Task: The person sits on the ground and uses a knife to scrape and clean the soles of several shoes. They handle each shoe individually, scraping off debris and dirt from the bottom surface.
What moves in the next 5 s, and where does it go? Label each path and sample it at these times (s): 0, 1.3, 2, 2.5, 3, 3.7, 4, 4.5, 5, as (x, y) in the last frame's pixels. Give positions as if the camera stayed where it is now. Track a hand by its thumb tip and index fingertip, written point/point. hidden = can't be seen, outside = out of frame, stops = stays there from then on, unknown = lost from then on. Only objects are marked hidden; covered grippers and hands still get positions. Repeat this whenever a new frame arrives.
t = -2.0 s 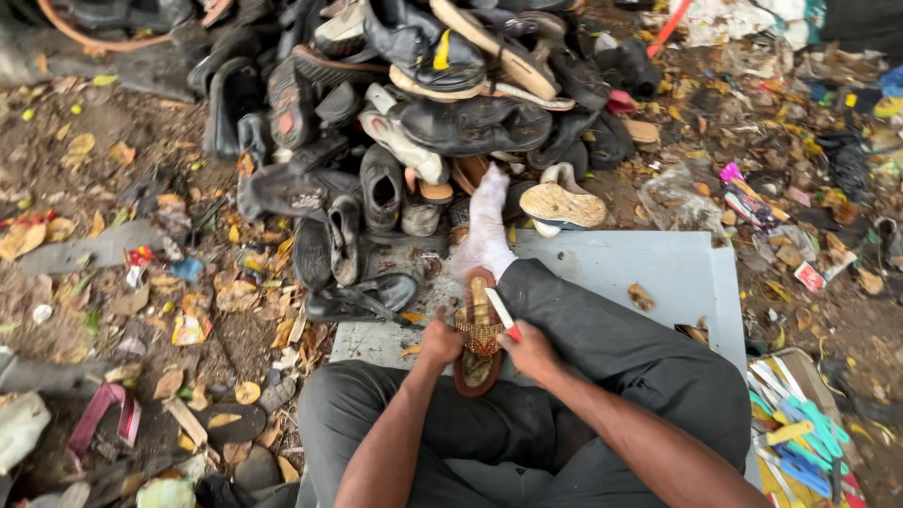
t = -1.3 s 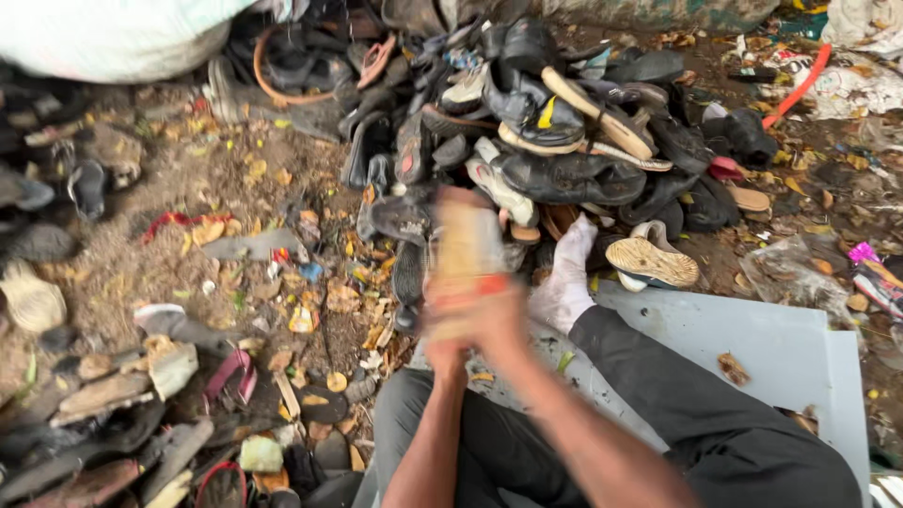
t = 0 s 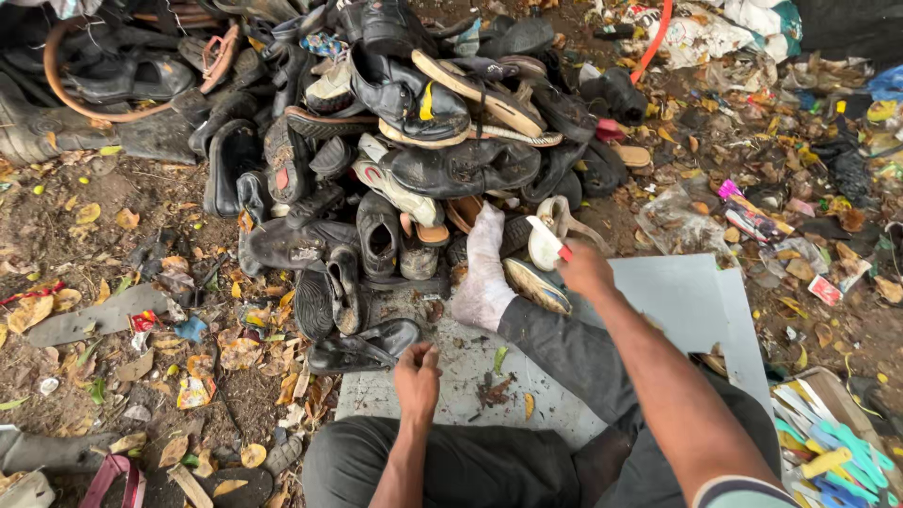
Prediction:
red-handled knife: (553, 243) (534, 371) (486, 358) (489, 365) (478, 359) (471, 375) (460, 395) (473, 407) (499, 403)
small white strapped shoe: (550, 236) (487, 375) (465, 337) (463, 338) (466, 335) (460, 337) (458, 337) (460, 345) (487, 360)
left hand: (432, 350)/(433, 350) (462, 375)/(455, 363) (464, 360)/(459, 352) (464, 358)/(460, 348) (450, 351)/(451, 341) (447, 350)/(444, 344) (440, 343)/(436, 341) (452, 369)/(448, 361) (492, 383)/(491, 383)
right hand: (557, 265)/(565, 252) (544, 395)/(547, 382) (491, 369)/(486, 360) (496, 377)/(487, 360) (479, 363)/(476, 357) (473, 380)/(470, 377) (463, 381)/(461, 379) (472, 410)/(469, 401) (501, 413)/(495, 413)

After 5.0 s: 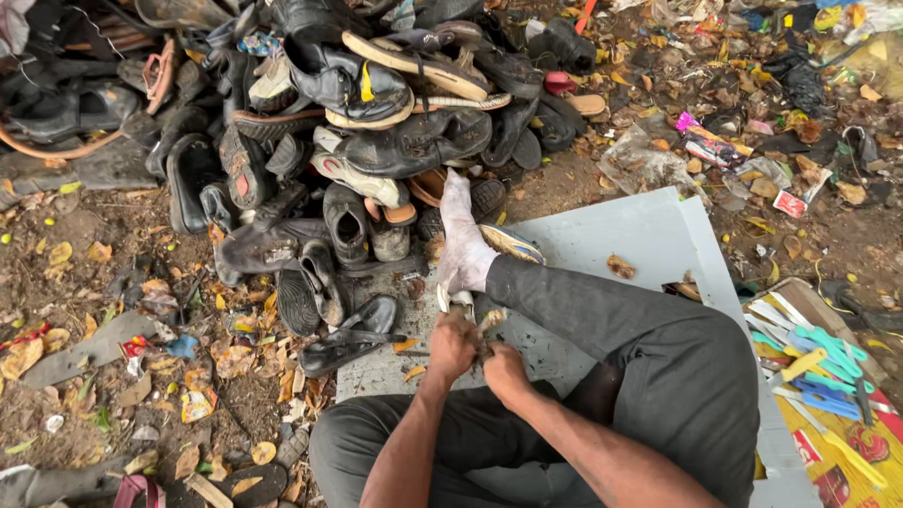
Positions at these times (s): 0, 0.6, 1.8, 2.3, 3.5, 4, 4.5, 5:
red-handled knife: (485, 350) hidden (487, 328) (480, 324) hidden (485, 360) (488, 348) (482, 335)
small white strapped shoe: (463, 308) (477, 298) (451, 326) (450, 317) (453, 315) (452, 316) (454, 307) (451, 303)
left hand: (476, 332)/(475, 332) (486, 309)/(486, 317) (462, 306)/(458, 313) (456, 305)/(447, 305) (453, 304)/(452, 306) (446, 300)/(447, 301) (460, 339)/(452, 325) (466, 321)/(452, 313)
right hand: (488, 359)/(483, 360) (485, 357)/(485, 357) (493, 332)/(495, 330) (487, 338)/(488, 335) (483, 340)/(483, 338) (496, 365)/(494, 361) (494, 353)/(492, 349) (488, 343)/(490, 342)

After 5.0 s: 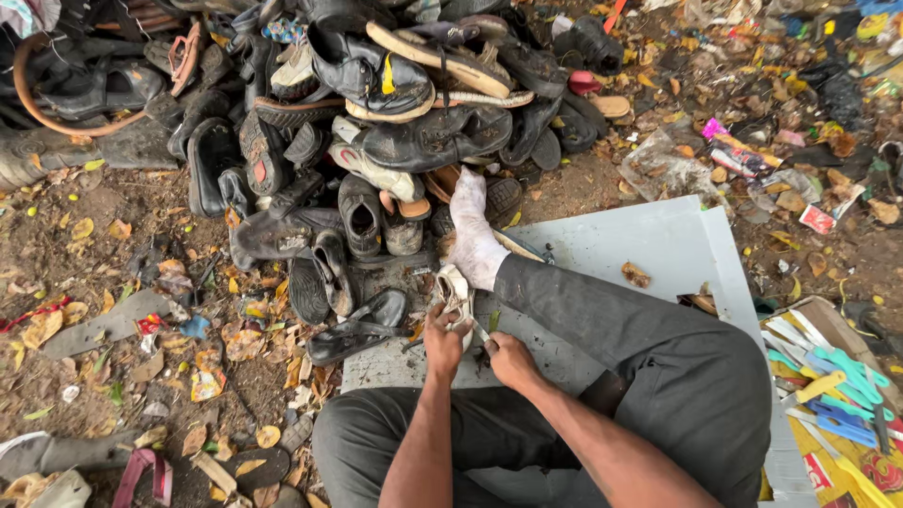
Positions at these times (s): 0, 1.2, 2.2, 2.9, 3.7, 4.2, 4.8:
red-handled knife: (484, 337) (477, 346) (454, 336) (493, 354) (496, 344) (499, 343) (493, 322)
small white strapped shoe: (454, 303) (469, 317) (463, 315) (470, 323) (468, 320) (468, 322) (439, 339)
left hand: (469, 322)/(455, 313) (455, 321)/(446, 321) (449, 344)/(444, 343) (484, 336)/(463, 323) (453, 341)/(444, 330) (347, 359)/(335, 360) (421, 341)/(417, 349)
right hand: (489, 346)/(491, 345) (484, 359)/(488, 361) (477, 345)/(473, 339) (507, 358)/(498, 351) (506, 351)/(494, 340) (518, 354)/(502, 343) (510, 334)/(503, 321)

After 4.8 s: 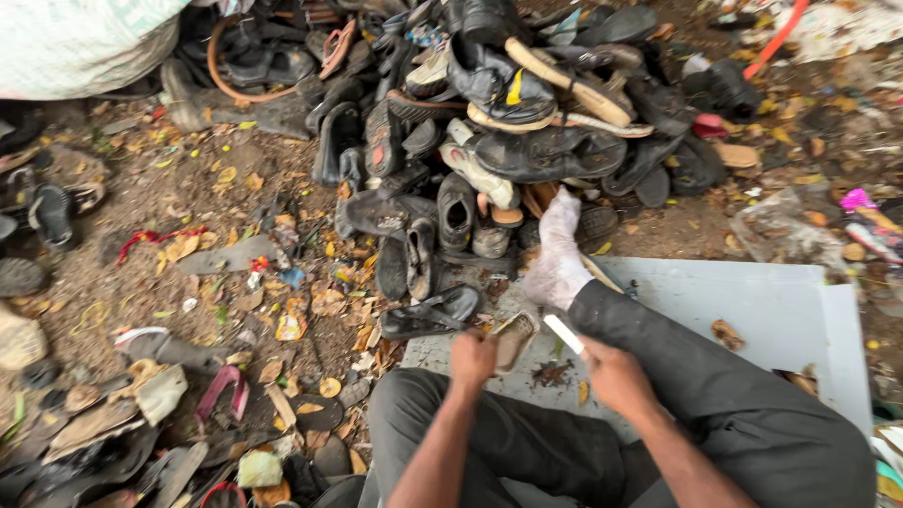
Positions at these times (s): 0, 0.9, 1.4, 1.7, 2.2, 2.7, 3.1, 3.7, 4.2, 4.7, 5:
red-handled knife: (569, 337) (560, 339) (561, 336) (558, 339) (554, 350) (557, 348) (557, 348) (555, 349) (569, 355) (563, 341) (563, 339)
black strapped shoe: (430, 313) (445, 307) (498, 310) (511, 303) (508, 299) (511, 298) (504, 308) (497, 318) (501, 312) (499, 318) (501, 311)
left hand: (491, 338)/(485, 345) (431, 312)/(423, 301) (492, 319)/(484, 304) (493, 313)/(488, 311) (506, 327)/(500, 305) (512, 313)/(509, 303) (485, 288)/(470, 291) (509, 323)/(502, 321) (512, 327)/(502, 317) (520, 341)/(511, 313) (511, 322)/(509, 320)
right hand: (584, 354)/(579, 340) (575, 355)/(570, 339) (577, 352)/(573, 334) (575, 358)/(571, 342) (571, 367)/(567, 351) (570, 358)/(565, 344) (556, 347)/(553, 337) (550, 349)/(546, 340) (566, 347)/(564, 338) (573, 349)/(569, 339) (573, 354)/(572, 342)

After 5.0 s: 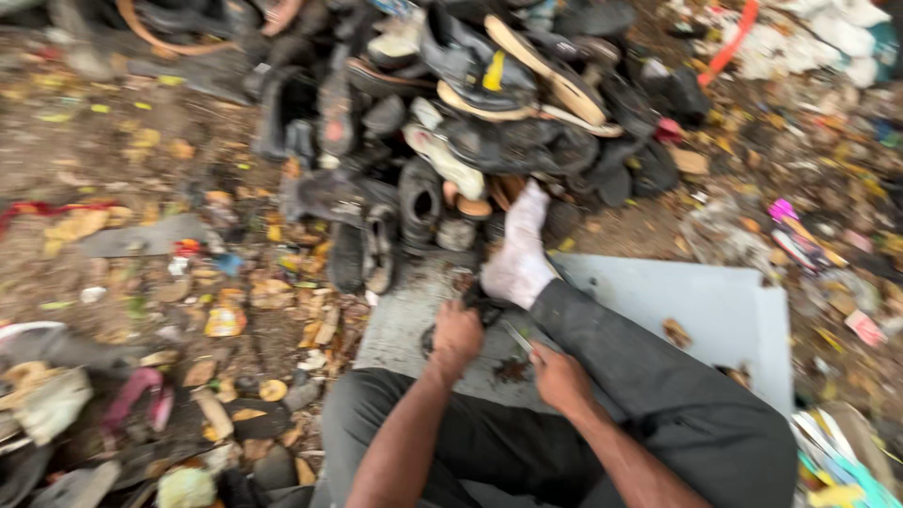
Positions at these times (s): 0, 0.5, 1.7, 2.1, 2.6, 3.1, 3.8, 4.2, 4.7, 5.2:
red-handled knife: (525, 343) (498, 321) (512, 350) (504, 341) (493, 358) (491, 374) (510, 388) (529, 410) (536, 411) (543, 403)
black strapped shoe: (463, 313) (469, 310) (478, 318) (480, 313) (481, 316) (489, 316) (505, 332) (519, 331) (526, 344) (536, 346)
left hand: (473, 325)/(470, 322) (473, 330)/(477, 324) (486, 336)/(478, 329) (488, 334)/(480, 329) (487, 336)/(481, 330) (496, 334)/(490, 330) (513, 363)/(511, 348) (533, 350)/(533, 347) (539, 347)/(540, 340) (538, 347)/(541, 343)
right hand: (535, 358)/(534, 345) (513, 338)/(512, 329) (522, 367)/(524, 363) (510, 345)/(510, 345) (495, 361)/(493, 360) (495, 380)/(492, 375) (516, 391)/(505, 390) (530, 414)/(528, 416) (537, 417)/(534, 424) (542, 407)/(542, 408)

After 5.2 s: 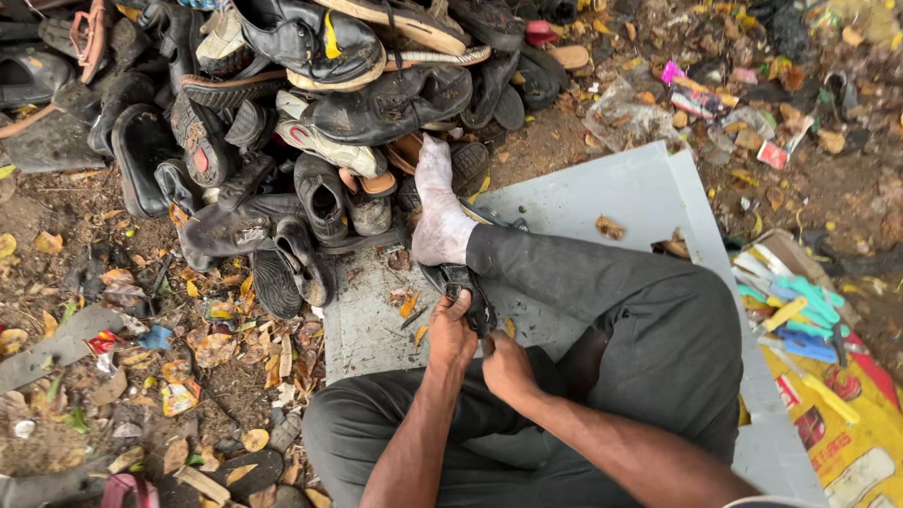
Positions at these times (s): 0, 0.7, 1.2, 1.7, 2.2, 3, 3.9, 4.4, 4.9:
red-handled knife: (488, 343) (478, 348) (472, 351) (483, 355) (459, 293) (445, 296) (439, 317) (432, 322) (441, 335)
black strapped shoe: (461, 295) (463, 297) (471, 302) (471, 300) (406, 310) stops
left hand: (464, 295)/(465, 290) (469, 292)/(469, 288) (472, 302)/(472, 276) (463, 321)/(461, 326) (438, 287)/(429, 281) (427, 285)/(424, 284) (403, 282)/(399, 279) (397, 286)/(395, 283) (404, 294)/(388, 287)
right hand: (488, 347)/(490, 348) (477, 357)/(471, 355) (470, 356)/(464, 360) (482, 362)/(480, 367) (465, 299)/(467, 300) (449, 301)/(453, 302) (443, 326)/(447, 328) (441, 328)/(440, 326) (449, 344)/(451, 344)

